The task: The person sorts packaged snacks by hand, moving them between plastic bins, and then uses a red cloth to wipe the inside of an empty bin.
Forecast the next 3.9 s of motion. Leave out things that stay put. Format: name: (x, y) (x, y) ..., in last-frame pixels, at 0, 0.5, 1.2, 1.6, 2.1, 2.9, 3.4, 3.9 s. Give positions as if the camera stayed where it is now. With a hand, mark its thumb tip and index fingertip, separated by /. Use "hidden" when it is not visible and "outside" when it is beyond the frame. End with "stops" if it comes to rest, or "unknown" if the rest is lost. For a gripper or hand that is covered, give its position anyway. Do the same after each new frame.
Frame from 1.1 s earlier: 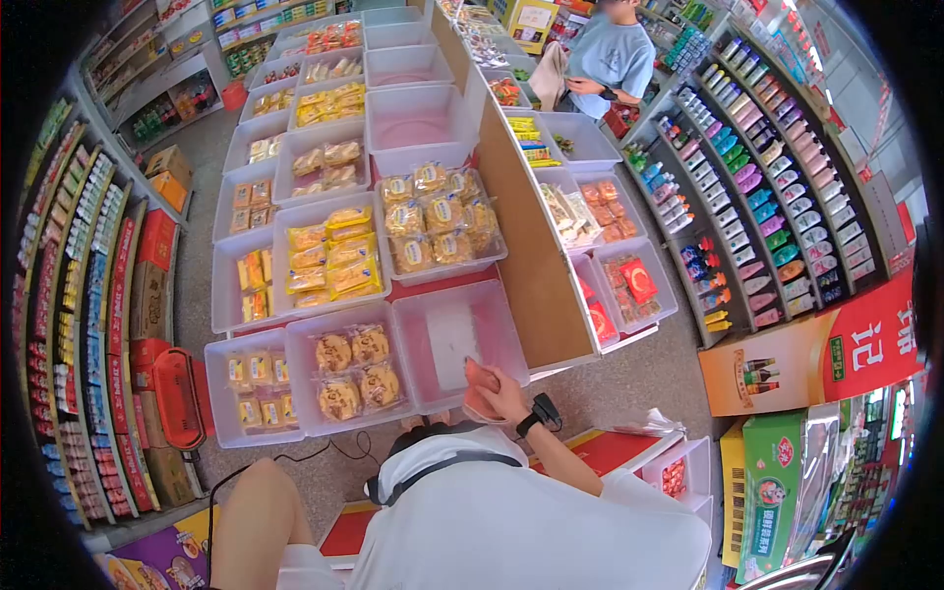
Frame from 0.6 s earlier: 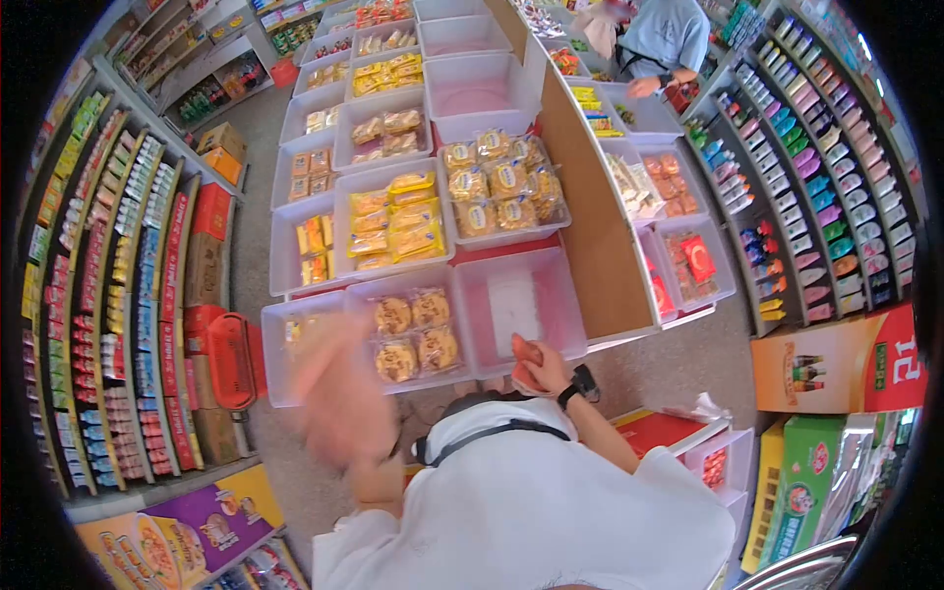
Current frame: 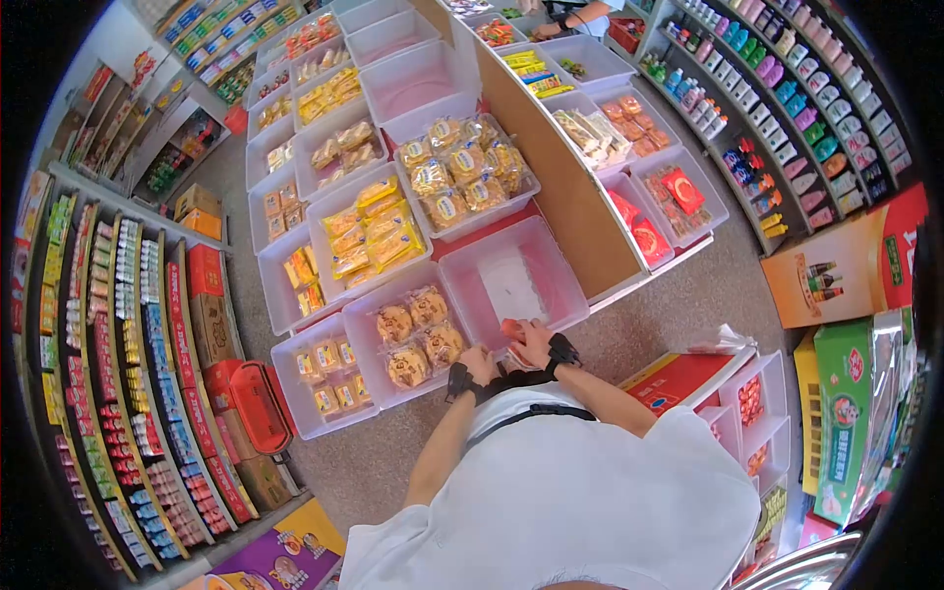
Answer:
red cloth: (513, 338) (569, 318) (510, 340) (559, 317) (575, 306) (548, 257) (509, 257) (532, 286)
left hand: (493, 352)/(487, 351) (490, 351)/(485, 350) (489, 351)/(485, 349) (489, 351)/(486, 349) (489, 351)/(486, 350) (484, 352)/(462, 322) stops
right hand: (518, 342)/(524, 322) (569, 323)/(578, 305) (515, 349)/(517, 325) (562, 328)/(563, 305) (569, 322)/(581, 297) (555, 273)/(556, 250) (521, 251)/(519, 247) (551, 278)/(548, 264)

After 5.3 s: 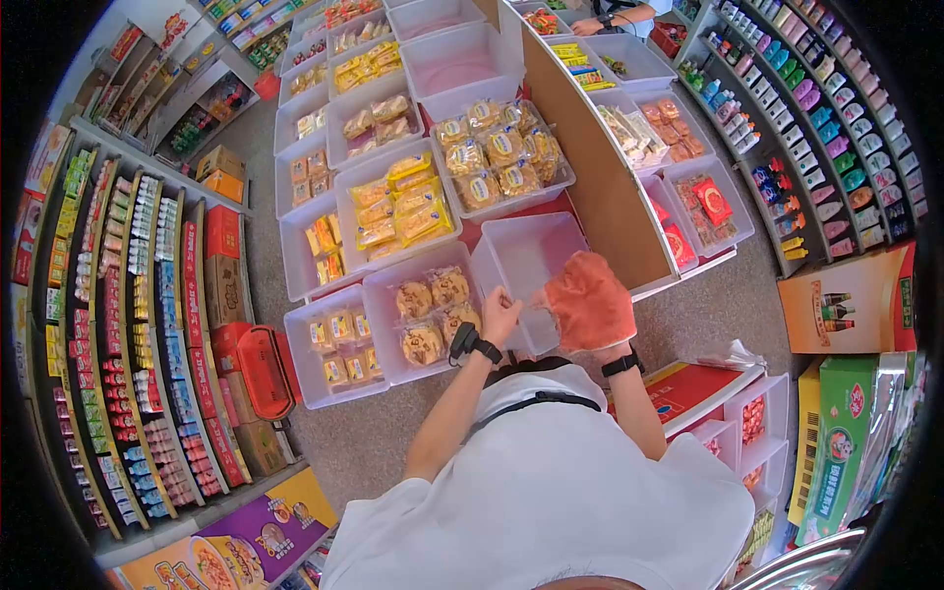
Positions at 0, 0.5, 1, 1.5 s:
red cloth: (588, 301) (602, 299) (527, 294) (449, 290)
empty translucent plastic bin: (534, 277) (509, 282) (498, 291) (500, 292)
left hand: (518, 300)/(510, 303) (474, 316)/(473, 309) (450, 321)/(447, 329) (445, 324)/(444, 331)
right hand: (572, 307)/(579, 279) (584, 307)/(593, 279) (510, 292)/(506, 271) (441, 301)/(440, 299)

